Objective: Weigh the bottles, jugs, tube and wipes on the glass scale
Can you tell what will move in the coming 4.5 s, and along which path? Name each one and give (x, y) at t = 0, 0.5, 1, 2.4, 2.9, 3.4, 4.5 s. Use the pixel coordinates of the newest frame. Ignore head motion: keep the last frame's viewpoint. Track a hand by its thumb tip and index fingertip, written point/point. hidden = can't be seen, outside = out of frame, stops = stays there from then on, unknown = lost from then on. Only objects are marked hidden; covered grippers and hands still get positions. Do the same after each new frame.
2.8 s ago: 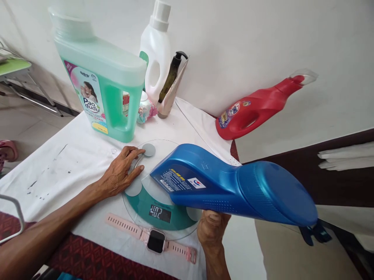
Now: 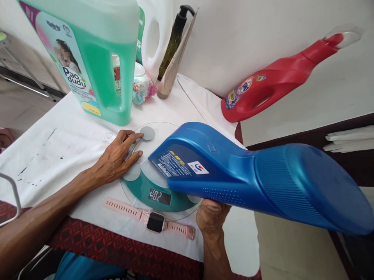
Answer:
blue bottle: (234, 175) (234, 175) (230, 171) (241, 77) (241, 72) stops
beige tube: (174, 64) (174, 64) (174, 64) (174, 64) (174, 64) (176, 40) (210, 120)
right hand: (194, 197)/(196, 193) (192, 197)/(200, 198) (184, 185)/(197, 173) (228, 79)/(255, 73) (212, 66)/(256, 57) (168, 51)/(174, 46) (195, 136)/(201, 133)

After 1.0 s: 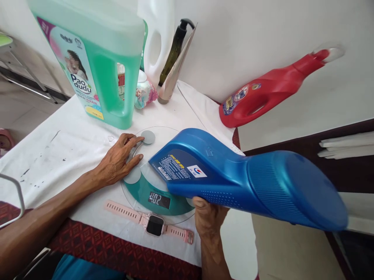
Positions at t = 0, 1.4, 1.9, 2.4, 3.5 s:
blue bottle: (228, 175) (238, 85) (239, 81) stops
beige tube: (174, 72) (174, 72) (174, 72) (178, 50) (209, 127)
right hand: (184, 189)/(196, 176) (227, 86)/(251, 82) (211, 75)/(252, 68) (170, 60)/(175, 55) (195, 141)/(200, 139)

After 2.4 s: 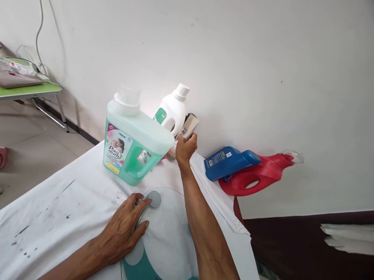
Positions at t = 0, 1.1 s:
beige tube: (187, 131) (219, 218)
right hand: (181, 136)/(185, 134) (210, 240)/(211, 229)

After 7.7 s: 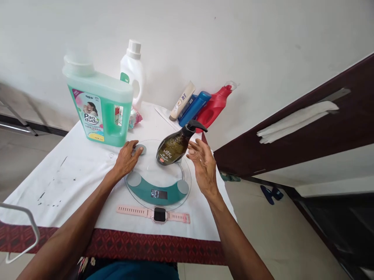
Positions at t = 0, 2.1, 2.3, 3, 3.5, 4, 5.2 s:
dark pump bottle: (175, 146) hidden (203, 112) stops
white detergent jug with green label: (132, 76) (132, 76) (132, 76) (132, 74) (168, 92) (186, 132) (186, 137)

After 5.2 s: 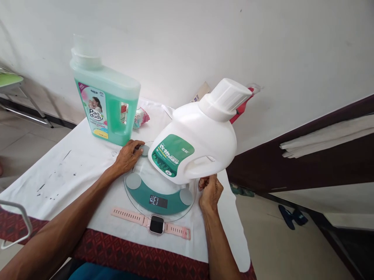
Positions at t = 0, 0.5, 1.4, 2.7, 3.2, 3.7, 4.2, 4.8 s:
white detergent jug with green label: (195, 142) (195, 142) (197, 139) (230, 133) stops
pastel pack of wipes: (140, 118) (140, 118) (140, 118) (140, 118) (138, 112) (160, 116) (168, 168) (168, 168)
right hand: (215, 169)/(204, 181) (209, 168)/(205, 182) (228, 141)/(223, 156) (200, 111)/(206, 112) (128, 115)/(137, 104) (165, 115)/(167, 118) (171, 174)/(177, 158) (215, 171)/(202, 172)

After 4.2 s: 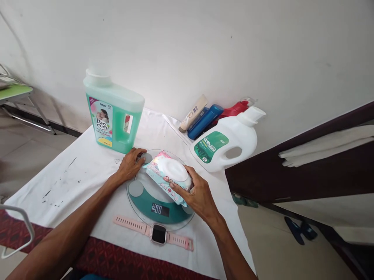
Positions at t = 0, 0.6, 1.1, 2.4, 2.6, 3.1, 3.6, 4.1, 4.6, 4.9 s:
pastel pack of wipes: (169, 176) (169, 176) (169, 176) (166, 171) (173, 169) (183, 134) (166, 133) stops
large green detergent jug: (114, 115) (114, 115) (114, 115) (114, 115) (114, 115) (114, 115) (114, 115) (115, 117) (168, 122) (198, 158)
right hand: (172, 182)/(178, 166) (214, 179)/(202, 180) (209, 178)/(201, 180) (162, 181)/(179, 163) (172, 172)/(187, 160) (180, 135)/(190, 131) (143, 125)/(150, 119) (111, 104)/(126, 117) (168, 117)/(182, 137) (203, 161)/(210, 177)

